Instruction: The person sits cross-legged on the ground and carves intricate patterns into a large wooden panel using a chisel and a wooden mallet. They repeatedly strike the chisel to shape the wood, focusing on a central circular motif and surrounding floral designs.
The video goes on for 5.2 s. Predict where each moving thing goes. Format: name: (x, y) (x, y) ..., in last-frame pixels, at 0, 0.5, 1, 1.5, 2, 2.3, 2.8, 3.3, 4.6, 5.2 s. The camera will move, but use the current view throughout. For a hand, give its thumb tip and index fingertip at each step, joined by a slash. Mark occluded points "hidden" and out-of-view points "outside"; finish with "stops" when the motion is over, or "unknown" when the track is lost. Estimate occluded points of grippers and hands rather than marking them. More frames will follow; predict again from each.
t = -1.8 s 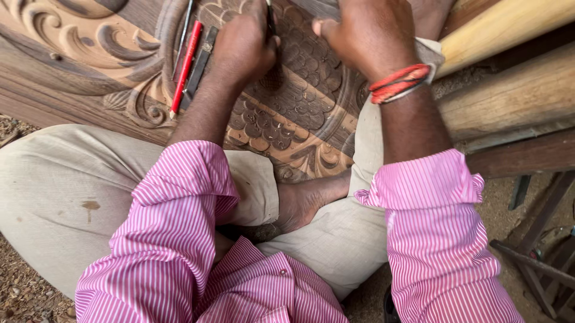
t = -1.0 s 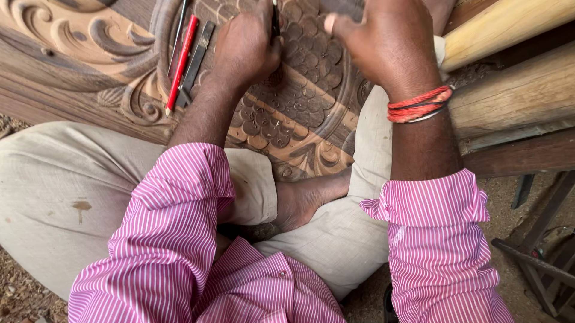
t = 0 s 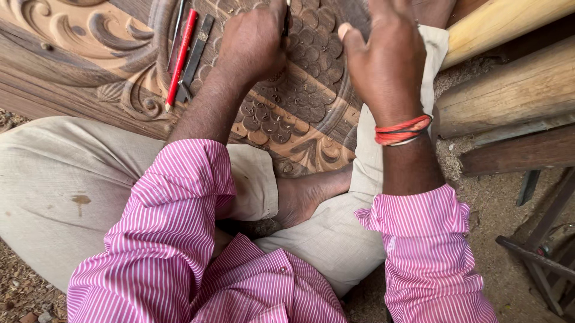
dark wooden mallet stick: (354, 16) (359, 24) (361, 28) (336, 159) (327, 159) (325, 155) (326, 159) (323, 153) (325, 156) (323, 158)
slender dark steel chisel: (287, 20) (289, 21) (291, 18) (196, 12) (164, 71) (162, 62) (198, 77) (196, 73) (185, 71) (205, 82)
left hand: (280, 38)/(274, 6) (283, 42)/(275, 12) (285, 40)/(280, 21) (215, 19)/(199, 10) (186, 90)/(176, 81) (187, 82)/(176, 74) (219, 96)/(221, 88) (218, 93)/(213, 74) (214, 94)/(204, 81) (212, 100)/(206, 83)
right hand: (341, 36)/(357, 6) (351, 44)/outside (343, 55)/outside (330, 164)/(333, 140) (315, 164)/(337, 140) (316, 157)/(341, 140) (316, 160)/(341, 142) (312, 153)/(342, 136) (312, 157)/(341, 139) (309, 159)/(327, 136)

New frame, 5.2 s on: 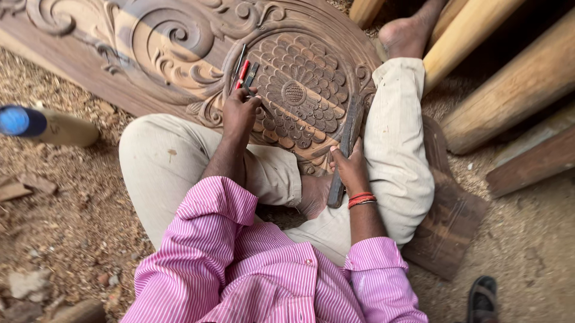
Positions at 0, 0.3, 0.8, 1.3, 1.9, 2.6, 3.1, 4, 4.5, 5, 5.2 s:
dark wooden mallet stick: (346, 151) (344, 149) (346, 150) (341, 148) (340, 143) (349, 116) (356, 72) (362, 71) (351, 70) (351, 65) (365, 72)
slender dark steel chisel: (258, 100) (254, 94) (208, 63) (204, 73) stops
flat wide steel chisel: (252, 75) (252, 75) (252, 75) (252, 75) (278, 70) (312, 62) (319, 61) (314, 60) (314, 62) (313, 63) (299, 68)
left hand: (258, 99)/(256, 91) (258, 101)/(255, 91) (205, 80)/(201, 78) (237, 79)/(236, 76) (242, 66)/(234, 65) (307, 60)/(313, 57) (305, 63)/(312, 58) (308, 62)/(311, 56) (307, 63)/(310, 59) (304, 66)/(309, 61) (295, 70)/(295, 63)
right hand: (332, 149)/(350, 135) (330, 149)/(348, 134) (330, 148)/(348, 134) (329, 143)/(350, 131) (325, 147)/(350, 129) (336, 128)/(346, 117) (340, 85)/(361, 56) (343, 83)/(371, 54) (344, 87)/(370, 53) (344, 86)/(366, 49) (348, 89)/(374, 59)

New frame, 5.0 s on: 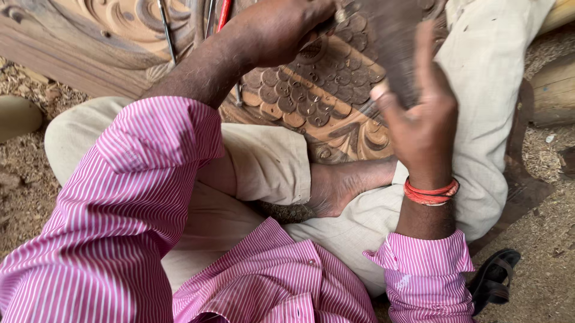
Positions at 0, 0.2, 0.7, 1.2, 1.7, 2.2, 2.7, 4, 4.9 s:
dark wooden mallet stick: (397, 54) (418, 57) (403, 63) (400, 48) (418, 49) (413, 58) (406, 52) (399, 49) (383, 74)
flat wide steel chisel: (328, 22) (308, 35) (260, 8) (243, 15) (229, 20) (218, 24) (205, 55) stops
left hand: (314, 33)/(321, 24) (300, 43)/(299, 30) (255, 32)/(249, 29) (312, 109)/(317, 88) (243, 51)/(236, 44) (213, 44)/(201, 34) (266, 93)/(241, 84) (253, 64)/(241, 67) (247, 73)/(236, 70)
right hand: (380, 87)/(432, 26) (386, 85)/(439, 32) (378, 83)/(421, 45) (373, 81)/(426, 43) (391, 84)/(446, 53) (387, 88)/(438, 60) (382, 86)/(427, 57) (379, 75)/(416, 68) (401, 93)/(416, 80)

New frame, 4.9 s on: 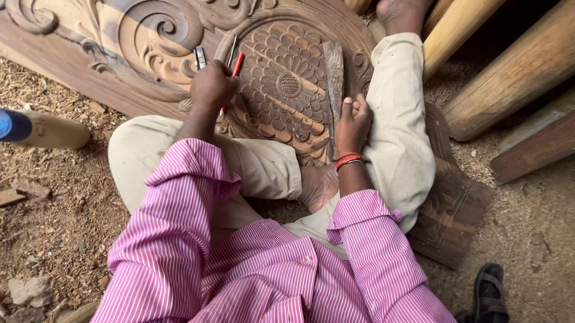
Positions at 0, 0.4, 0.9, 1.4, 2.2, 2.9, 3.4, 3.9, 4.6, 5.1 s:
dark wooden mallet stick: (335, 88) (341, 78) (342, 75) (341, 80) (340, 75) (343, 75) (343, 79) (351, 95) (328, 18) (253, 11)
slender dark steel chisel: (197, 59) (197, 59) (197, 59) (197, 59) (198, 58) (199, 58) (239, 48) (260, 69) (267, 62) hidden
red pencil: (234, 79) (234, 79) (225, 69) (184, 62) (193, 65) (194, 47) (197, 46) stops
left hand: (234, 78)/(226, 77) (235, 80)/(223, 74) (224, 72)/(212, 68) (193, 72)/(183, 79) (202, 54)/(205, 51) (211, 70)/(194, 74) (243, 42)/(237, 35) (265, 65)/(263, 67) (271, 58)/(263, 53) (280, 65)/(273, 70)
right hand: (348, 99)/(360, 94) (335, 99)/(352, 93) (335, 97)/(354, 91) (331, 104)/(357, 87) (329, 104)/(354, 85) (329, 103)/(356, 88) (329, 105)/(356, 92) (345, 94)/(351, 90) (320, 49)/outside (273, 7)/outside

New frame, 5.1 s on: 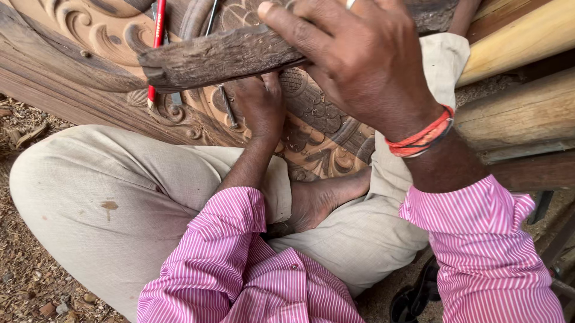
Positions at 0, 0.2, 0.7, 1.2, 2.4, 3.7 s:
dark wooden mallet stick: (274, 47) (262, 41) (269, 43) (268, 36) (287, 25) (286, 22)
slender dark steel chisel: hidden hidden hidden (282, 67) (280, 54) (275, 53)
left hand: (269, 66)/(258, 69) (267, 66)/(249, 60) (269, 67)/(264, 69) (264, 59)/(261, 61) (273, 51)/(265, 53) (276, 52)/(267, 50)
right hand: (306, 40)/(270, 12) (309, 47)/(272, 10) (305, 39)/(266, 17) (307, 33)/(271, 15) (336, 31)/(312, 18) (310, 34)/(315, 26)

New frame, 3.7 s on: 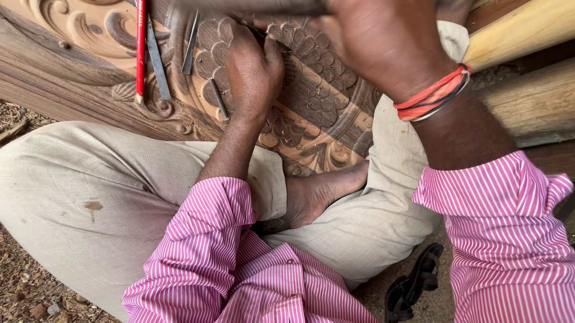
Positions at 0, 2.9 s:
dark wooden mallet stick: (283, 5) (399, 23)
slender dark steel chisel: (268, 38) (262, 23)
left hand: (270, 37)/(259, 34) (263, 25)/(254, 12)
right hand: (309, 19)/(314, 10) (370, 35)/(380, 18)

